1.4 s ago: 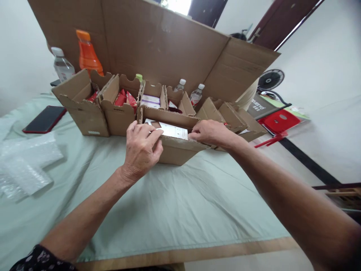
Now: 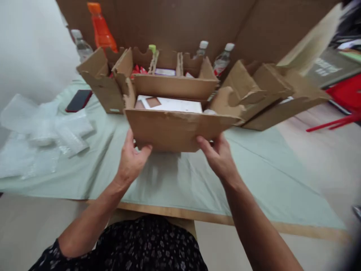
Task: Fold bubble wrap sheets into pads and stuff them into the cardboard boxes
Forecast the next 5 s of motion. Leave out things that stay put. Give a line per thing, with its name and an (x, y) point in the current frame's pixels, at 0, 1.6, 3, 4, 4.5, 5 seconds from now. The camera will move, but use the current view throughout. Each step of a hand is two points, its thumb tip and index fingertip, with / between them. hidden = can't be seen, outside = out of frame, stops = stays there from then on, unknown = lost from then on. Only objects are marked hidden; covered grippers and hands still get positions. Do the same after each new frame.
cardboard box with white carton: (175, 117) (203, 151) (238, 123) (229, 103) (230, 101) (226, 97)
cardboard box with dark red packets: (196, 68) (196, 68) (196, 68) (196, 68) (196, 68) (196, 90)
left hand: (152, 149)/(146, 130) (170, 156)/(169, 142) (193, 153)/(195, 137) stops

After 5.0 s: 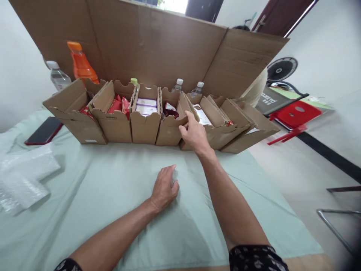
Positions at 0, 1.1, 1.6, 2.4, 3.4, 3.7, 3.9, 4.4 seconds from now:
cardboard box with dark red packets: (171, 120) (204, 189) (151, 145) (161, 141) (145, 145) stops
bubble wrap sheet: (25, 188) (25, 188) (25, 188) (28, 184) (153, 201) (154, 200) (148, 206) (144, 206)
left hand: (174, 181)/(176, 166) (161, 204)/(155, 177) (127, 177)/(115, 158) (39, 194)/(12, 181) (131, 203)/(126, 185) (129, 197)/(126, 177) (120, 206)/(116, 185) (113, 204)/(115, 190)
right hand: (182, 127)/(183, 113) (213, 222)/(214, 220) (171, 173)/(169, 166) (166, 177)/(165, 174) (171, 185)/(167, 179) (164, 205)/(172, 210) (171, 197)/(174, 201) (164, 209)/(167, 208)

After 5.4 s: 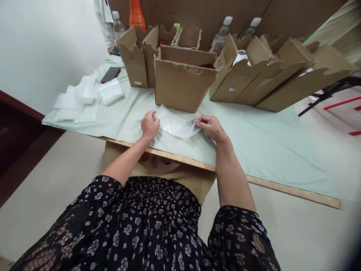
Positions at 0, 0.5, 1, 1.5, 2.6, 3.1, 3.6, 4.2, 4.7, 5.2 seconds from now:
bubble wrap sheet: (176, 124) (177, 125) (179, 122) (177, 116) (173, 121) (171, 132) (175, 123) (177, 128) (176, 124) (175, 125)
left hand: (155, 119)/(157, 112) (155, 119)/(157, 113) (153, 119)/(157, 115) (150, 124)/(149, 106) (148, 140)/(158, 135) (156, 123)/(161, 117) (158, 112)/(160, 103) (171, 132)/(173, 118) (166, 132)/(170, 124) (156, 133)/(160, 124)
right hand: (195, 123)/(193, 123) (195, 124)/(193, 123) (199, 119)/(197, 119) (199, 117)/(194, 121) (204, 133)/(196, 127) (194, 134)/(194, 127) (201, 118)/(202, 110) (195, 134)/(197, 123) (196, 140)/(192, 140) (198, 144)/(191, 145)

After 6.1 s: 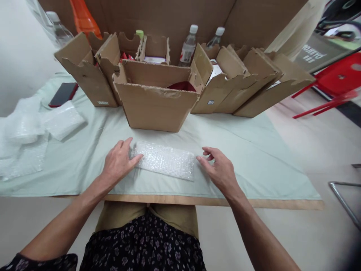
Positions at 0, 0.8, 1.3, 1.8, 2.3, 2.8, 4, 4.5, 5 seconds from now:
cardboard box with dark red packets: (157, 98) (157, 98) (157, 98) (157, 98) (157, 98) (157, 98) (159, 93) (153, 90) (153, 87)
bubble wrap sheet: (165, 160) (151, 166) (147, 156) (146, 154) (150, 154) (152, 163) (166, 63) (157, 103) (168, 102)
left hand: (138, 153)/(134, 142) (141, 148)/(148, 140) (140, 171)/(144, 162) (142, 175)/(143, 166) (140, 159)/(142, 153) (141, 170)/(142, 162) (133, 109)/(143, 106) (133, 107)/(143, 104) (122, 106)/(107, 75)
right hand: (196, 154)/(199, 148) (157, 186)/(155, 175) (169, 176)/(167, 161) (154, 169)/(149, 168) (155, 169)/(151, 165) (156, 163)/(153, 163) (172, 55)/(174, 56) (158, 97)/(155, 97) (211, 87)/(208, 86)

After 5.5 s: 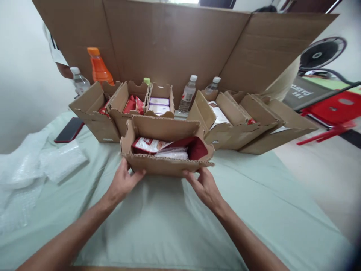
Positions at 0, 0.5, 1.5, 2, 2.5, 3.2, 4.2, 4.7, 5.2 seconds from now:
cardboard box with dark red packets: (165, 149) (149, 157) (206, 158) (194, 139) (189, 129) (187, 116) stops
cardboard box with purple-white packs: (161, 102) (161, 102) (161, 102) (161, 102) (161, 102) (158, 117) (205, 185) (185, 150) (183, 147)
bubble wrap sheet: (172, 154) (160, 166) (207, 164) (190, 139) (184, 126) hidden hidden hidden hidden
bubble wrap sheet: (64, 161) (64, 161) (64, 161) (64, 161) (64, 161) (64, 161) (64, 161) (64, 161) (68, 168)
left hand: (146, 167)/(139, 153) (120, 185)/(110, 169) (184, 184)/(181, 157) (175, 171)/(174, 155) (172, 173)/(175, 157) (171, 172)/(172, 157) (154, 203)/(150, 172) (76, 175)/(58, 162) (88, 187)/(90, 175)
right hand: (184, 170)/(185, 168) (174, 186)/(175, 182) (204, 190)/(208, 188) (193, 162)/(200, 165) (176, 161)/(171, 151) (162, 126)/(160, 111) (212, 211)/(218, 203) (189, 182)/(193, 172) (189, 178)/(193, 172)

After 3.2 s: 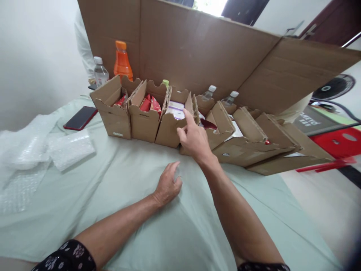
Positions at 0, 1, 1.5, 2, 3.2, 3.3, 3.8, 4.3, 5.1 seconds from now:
cardboard box with purple-white packs: (175, 120) (218, 199) (196, 158) (194, 155) (185, 162) stops
bubble wrap sheet: (72, 151) (72, 151) (72, 151) (79, 158) (148, 218) (153, 220) (171, 233) (166, 237) (171, 231)
left hand: (178, 178)/(181, 163) (162, 210)/(162, 176) (85, 167)/(70, 149) (96, 181)/(100, 168) (115, 238)/(126, 215) (119, 238)/(130, 220) (128, 227)/(137, 221) outside (147, 251)/(152, 221)
right hand: (179, 130)/(180, 115) (219, 227)/(223, 219) (196, 192)/(200, 182) (197, 188)/(200, 183) (176, 225)/(172, 232) (185, 232)/(178, 234) (201, 258)/(195, 251) (200, 254)/(196, 251) (199, 269)/(190, 221)

